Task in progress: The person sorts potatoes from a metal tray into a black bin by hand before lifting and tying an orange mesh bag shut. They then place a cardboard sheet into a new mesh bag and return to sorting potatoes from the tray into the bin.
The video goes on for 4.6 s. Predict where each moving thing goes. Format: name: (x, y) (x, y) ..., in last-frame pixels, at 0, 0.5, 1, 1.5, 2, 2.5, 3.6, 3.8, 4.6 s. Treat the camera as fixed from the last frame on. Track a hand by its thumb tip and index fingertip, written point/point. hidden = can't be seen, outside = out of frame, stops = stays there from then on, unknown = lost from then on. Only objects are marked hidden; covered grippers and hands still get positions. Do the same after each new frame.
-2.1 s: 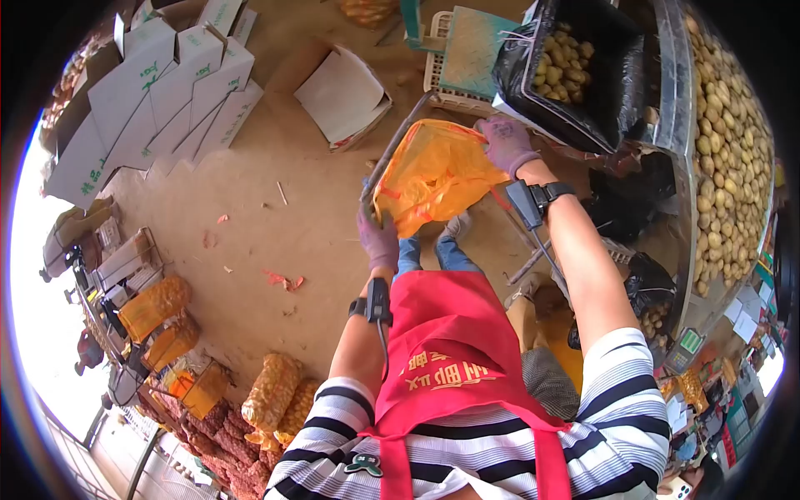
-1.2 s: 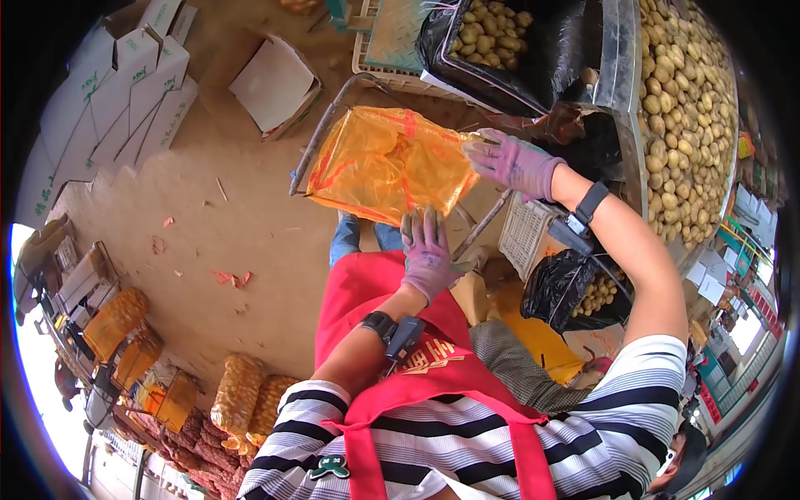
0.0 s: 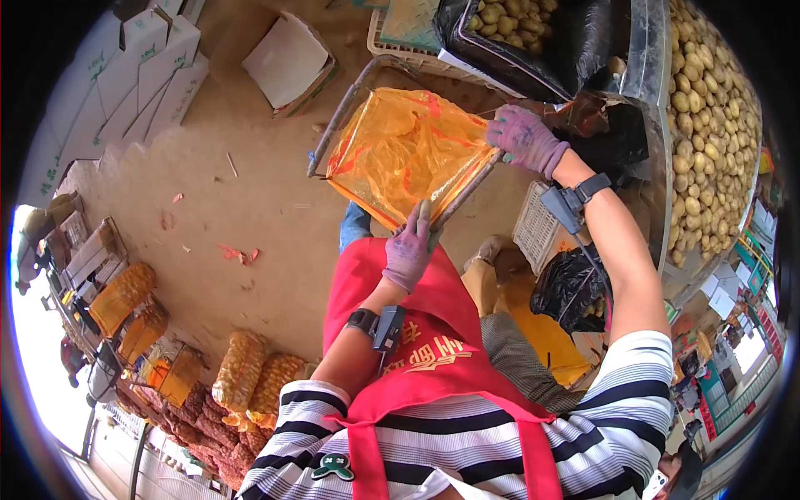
orange mesh bag on metal stand: (406, 152) (403, 155) (379, 125) (345, 123) (373, 118) stops
oval yellow potato: hidden hidden hidden hidden hidden hidden (706, 218) (705, 227) (690, 232)
left hand: (439, 234)/(427, 205) (338, 159)/(309, 135) (304, 88)/(297, 84) (275, 98)/(260, 88) (531, 173)/(537, 142) (648, 137)/(656, 118) (692, 143)/(700, 134) (704, 180)/(711, 170) (648, 48)/(625, 31)
right hand: (511, 157)/(491, 138) (491, 191)/(512, 162) (464, 160)/(453, 156) (447, 202)/(458, 198) (599, 213)/(598, 213) (667, 232)/(673, 234) (713, 221)/(706, 212) (712, 239)/(708, 220) (691, 222)/(700, 215)

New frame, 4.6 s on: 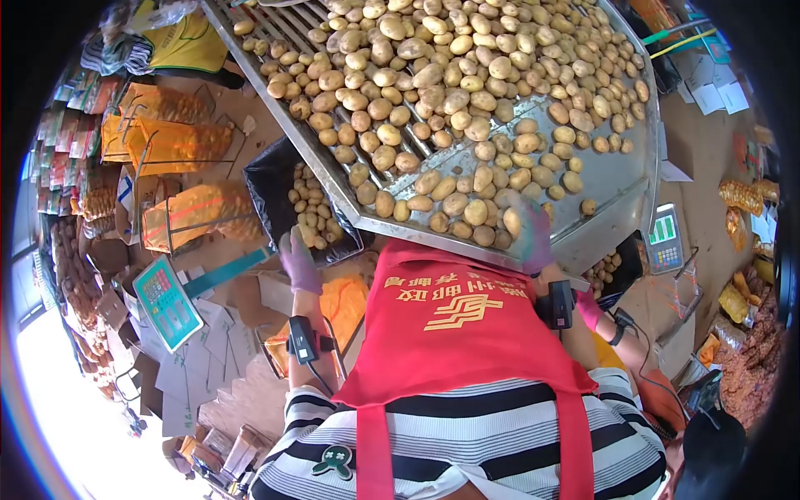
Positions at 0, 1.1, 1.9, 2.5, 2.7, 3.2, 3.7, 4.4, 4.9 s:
oval yellow potato: (511, 222) (475, 244) (508, 246) (501, 227) (500, 226) (502, 232) (500, 227) hidden hidden
tan potato: hidden hidden hidden hidden hidden hidden hidden (382, 113) (288, 202)
left hand: (300, 227)/(296, 224) (322, 234)/(336, 218) (404, 176)/(397, 153) (348, 144)/(334, 128) (401, 134)/(375, 107) (404, 137)/(382, 111) (410, 134)/(427, 136) (389, 120)/(380, 101) (280, 187)/(282, 180)
right hand: (503, 214)/(510, 191) (468, 220)/(461, 209) (510, 234)/(509, 216) (504, 213)/(497, 200) (506, 214)/(504, 198) (500, 214)/(496, 205) (500, 219)/(499, 201) (488, 206)/(513, 182) (500, 210)/(509, 194)

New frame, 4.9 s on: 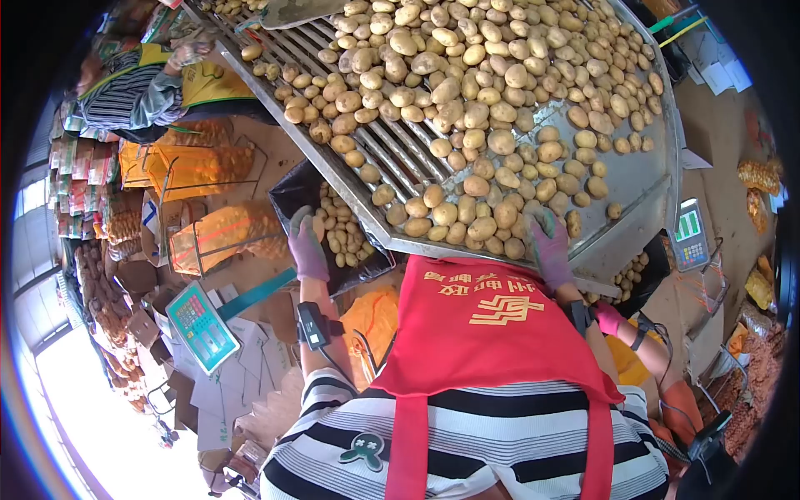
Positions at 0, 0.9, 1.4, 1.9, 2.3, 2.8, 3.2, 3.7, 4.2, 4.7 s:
round yellow potato: hidden hidden hidden hidden hidden (503, 197) (474, 228) (490, 248) (425, 279) hidden
oval yellow potato: hidden hidden hidden hidden hidden (541, 148) (493, 216) (505, 227) (438, 258) hidden
tan potato: hidden hidden hidden hidden hidden hidden hidden (550, 212) (413, 251) hidden
left hand: (308, 214)/(309, 206) (445, 189)/(435, 167) (505, 124)/(505, 100) (505, 177)/(505, 161) (493, 121)/(497, 103) (504, 184)/(512, 184) (480, 200)/(496, 197) (481, 198)/(513, 207) (402, 235)/(434, 237) (315, 248)/(320, 240)
right hand: (528, 224)/(535, 207) (533, 191)/(545, 176) (519, 191)/(523, 172) (540, 164)/(549, 144) (560, 150)/(567, 143) (533, 163)/(553, 147) (562, 188)/(575, 170) (572, 203)/(551, 200) (518, 230)/(510, 222) (504, 252)/(495, 247)

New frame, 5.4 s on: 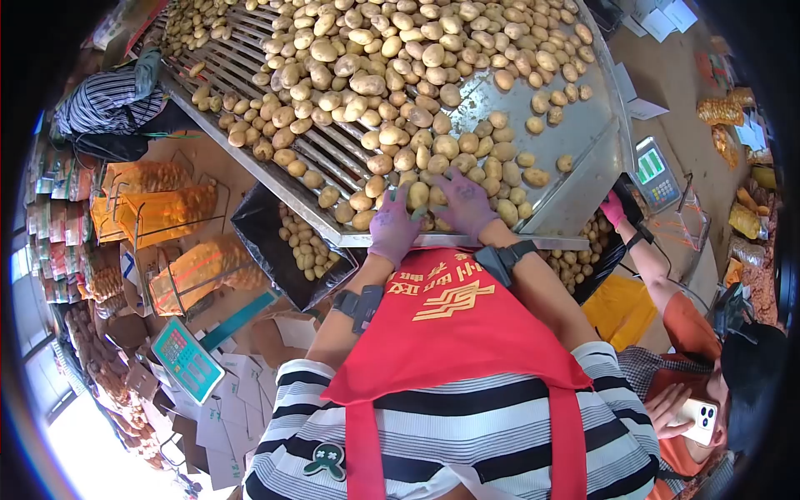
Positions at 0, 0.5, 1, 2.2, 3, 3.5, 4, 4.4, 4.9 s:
small yellow potato: (419, 195) (408, 232) (372, 261) (345, 319) hidden hidden hidden hidden hidden
pair of brown potatoes: hidden (442, 211) (434, 221) (306, 427) hidden hidden hidden hidden hidden
left hand: (420, 218)/(404, 184) (406, 196)/(426, 197) (365, 238)/(379, 230) (327, 318)/(333, 310) (332, 327)/(310, 338) (353, 346)/(347, 343) (348, 323)/(335, 324) (368, 207)/(358, 181) (415, 218)/(416, 187)
right hand: (438, 208)/(435, 179) (443, 213)/(439, 193) (437, 197)/(419, 212) (289, 405)/(282, 388) (389, 235)/(392, 235) (392, 237)/(394, 230) (392, 224)/(396, 224) (418, 234)/(416, 229) (507, 239)/(506, 232)

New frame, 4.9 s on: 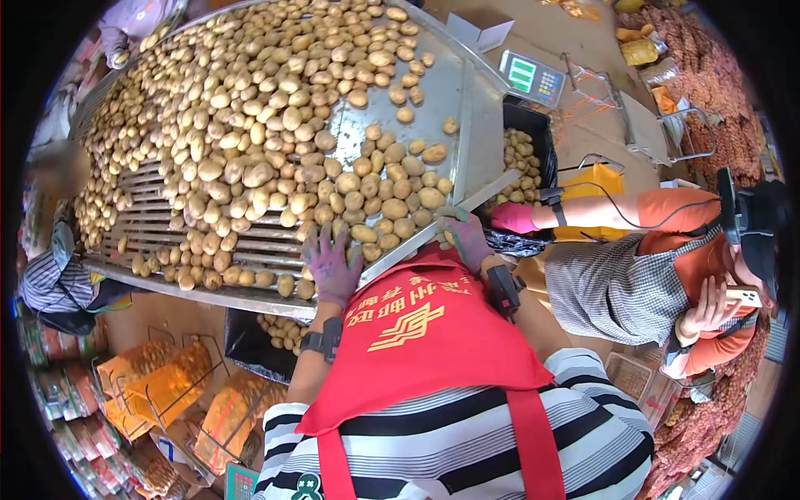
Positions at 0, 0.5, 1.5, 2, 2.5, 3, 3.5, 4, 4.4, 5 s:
round yellow potato: hidden hidden hidden hidden hidden hidden (369, 184) (349, 201) (348, 212) (348, 203)
pale round potato: hidden hidden hidden hidden hidden hidden hidden hidden (352, 104) (346, 184)
left hand: (360, 254)/(344, 230) (362, 258)/(344, 230) (366, 243)/(349, 214) (404, 222)/(407, 189) (395, 208)/(388, 176) (381, 194)/(358, 168) (357, 170)/(373, 170) (344, 186)/(350, 175) (341, 192)/(352, 187) (331, 176)/(350, 173)
right hand: (443, 217)/(438, 212) (492, 172)/(497, 171) (439, 200)/(439, 195) (448, 197)/(441, 194) (462, 183)/(463, 168) (433, 173)/(431, 168) (390, 95)/(399, 81) (337, 109)/(343, 103) (362, 121)/(363, 98) (337, 82)/(333, 74)

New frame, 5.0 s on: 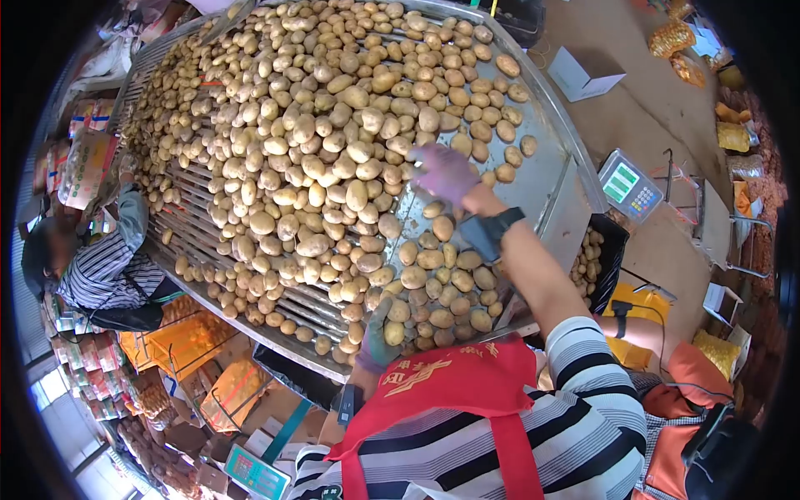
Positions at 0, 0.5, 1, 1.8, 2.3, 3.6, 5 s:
round yellow potato: (394, 332) (381, 328) (401, 350) (379, 371) (380, 372) (350, 421) (332, 435)
pale round potato: (398, 310) (371, 308) (391, 329) (369, 353) (369, 354) (334, 417) (316, 428)
long tan potato: hidden (409, 247) (421, 347) (399, 370) (399, 368) (368, 398) (335, 428)
pale oval potato: hidden hidden hidden hidden (357, 199) (366, 384) (320, 421)
left hand: (385, 298)/(404, 295) (356, 298)/(381, 285) (380, 325)/(402, 312) (386, 353)/(386, 330) (363, 348)/(380, 338) (324, 415)/(332, 410) (307, 435)/(311, 425)
right hand: (416, 172)/(413, 154) (407, 258)/(417, 236) (422, 227)/(420, 203) (396, 279)/(393, 262) (369, 219)/(357, 184) (363, 402)/(362, 381) (318, 416)/(312, 422)

